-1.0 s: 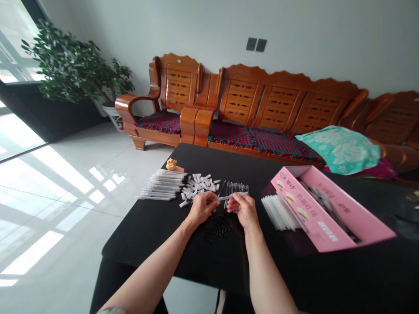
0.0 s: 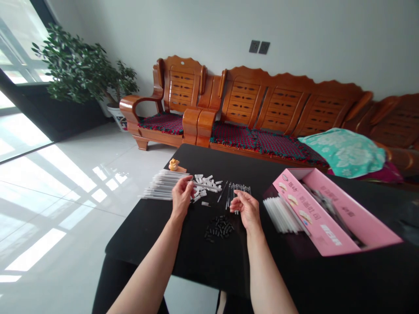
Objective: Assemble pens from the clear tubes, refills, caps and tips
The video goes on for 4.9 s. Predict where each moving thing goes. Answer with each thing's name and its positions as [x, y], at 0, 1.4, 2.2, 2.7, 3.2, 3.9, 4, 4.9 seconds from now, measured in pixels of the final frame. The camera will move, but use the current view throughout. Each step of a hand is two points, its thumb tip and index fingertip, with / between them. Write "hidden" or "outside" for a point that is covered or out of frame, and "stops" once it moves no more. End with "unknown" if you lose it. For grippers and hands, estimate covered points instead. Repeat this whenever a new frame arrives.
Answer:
clear pen tube: [200, 186] [170, 177] hidden hidden hidden hidden hidden hidden
clear pen tube: hidden hidden [264, 202] [259, 198] [253, 194] [255, 194] [254, 194] [244, 195]
thin pen refill: [222, 193] [222, 193] [222, 193] [222, 192] [219, 184] [224, 193] [224, 193] hidden
left hand: [193, 182]/[193, 179] [159, 179]/[156, 177] [193, 186]/[195, 185] [220, 201]/[219, 201] [206, 191]/[207, 193] [208, 194]/[210, 196] stops
right hand: [239, 193]/[235, 192] [267, 199]/[270, 196] [263, 205]/[262, 205] [261, 193]/[262, 194] [264, 193]/[259, 193] [266, 193]/[261, 193] [266, 193]/[261, 193] [253, 192]/[249, 193]

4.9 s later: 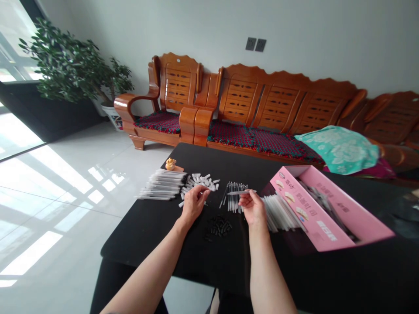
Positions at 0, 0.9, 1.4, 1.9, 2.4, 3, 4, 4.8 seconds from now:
clear pen tube: [242, 193] [245, 192] [236, 194] [232, 195] stops
left hand: [208, 192]/[208, 193] [223, 212]/[223, 214] [217, 197]/[214, 196] [218, 198]/[215, 197] [220, 200]/[215, 199] [218, 197]/[215, 202] [219, 199]/[217, 195] [218, 197]/[216, 203]
right hand: [250, 190]/[246, 191] [252, 190]/[249, 191] [243, 191]/[240, 191] [239, 191]/[237, 191] stops

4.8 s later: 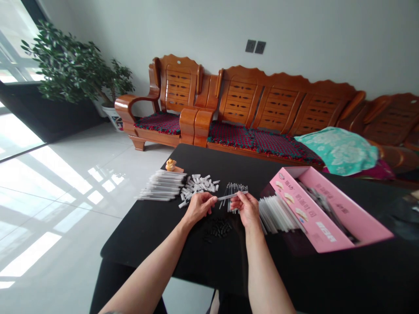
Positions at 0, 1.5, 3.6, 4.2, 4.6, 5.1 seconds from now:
clear pen tube: [231, 196] [239, 196] hidden [165, 183] [165, 183] hidden
right hand: [239, 192]/[237, 195] [234, 196]/[233, 195] [238, 192]/[235, 189] [256, 191]/[252, 190] unknown

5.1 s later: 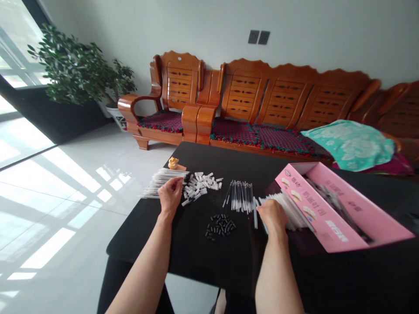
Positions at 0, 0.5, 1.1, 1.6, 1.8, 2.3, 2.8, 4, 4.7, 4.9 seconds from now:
clear pen tube: [263, 205] [250, 194] [248, 192] [255, 189] [254, 190] [239, 194] [250, 190] [251, 191] [238, 194] [237, 194]
left hand: [181, 180]/[183, 179] [217, 199]/[218, 199] [210, 196]/[211, 198] [207, 193]/[208, 196] [207, 193]/[209, 196] [220, 200]/[220, 202] [195, 186]/[196, 187] [217, 216]/[219, 215] [219, 197]/[216, 197] [219, 197]/[216, 197]
right hand: [261, 207]/[261, 208] [253, 188]/[252, 192] [250, 189]/[251, 187] [260, 188]/[260, 187] [259, 188]/[259, 187] [241, 192]/[241, 191] [255, 190]/[254, 189] [254, 191]/[253, 189] [240, 193]/[241, 191] [239, 193]/[240, 191]

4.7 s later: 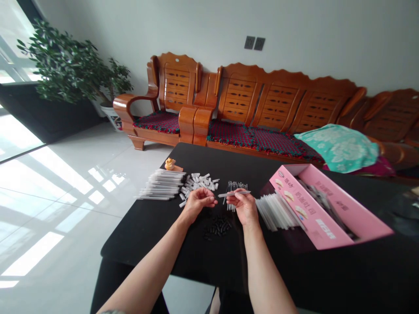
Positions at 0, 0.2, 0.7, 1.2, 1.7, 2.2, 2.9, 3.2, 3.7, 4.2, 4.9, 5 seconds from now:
left hand: [215, 198]/[213, 197] [215, 197]/[212, 197] [216, 198]/[213, 199] [217, 196]/[214, 197] [217, 197]/[214, 202] [217, 197]/[214, 201] [216, 195]/[215, 199] [217, 196]/[215, 196] [217, 197]/[215, 203] [212, 210]/[215, 207] [203, 195]/[203, 195] [198, 189]/[199, 190]

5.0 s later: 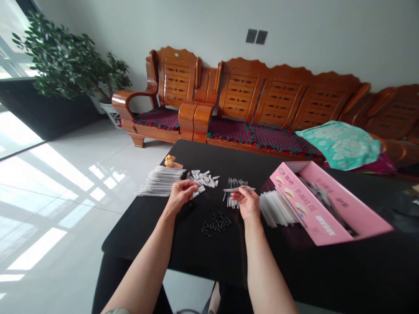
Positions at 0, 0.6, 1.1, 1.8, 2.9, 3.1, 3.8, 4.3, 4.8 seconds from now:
clear pen tube: [239, 189] [239, 190] [237, 190] [240, 188] [232, 193] [232, 194] [232, 196] [230, 193] [165, 168]
translucent pen cap: hidden [196, 192] [197, 193] [203, 188] [218, 196] [220, 197] [222, 199] [219, 195] hidden
left hand: [198, 186]/[199, 187] [199, 193]/[200, 190] [199, 195]/[201, 190] [204, 187]/[203, 187] [218, 198]/[218, 199] [218, 199]/[220, 201] [222, 202]/[223, 204] [218, 195]/[220, 195] [145, 177]/[150, 174]
right hand: [240, 188]/[241, 188] [239, 189]/[240, 188] [238, 190]/[241, 178] [239, 187]/[235, 185] [231, 191]/[228, 191] [231, 191]/[229, 192] [232, 192]/[231, 195] [232, 188]/[228, 190] [239, 186]/[235, 184]

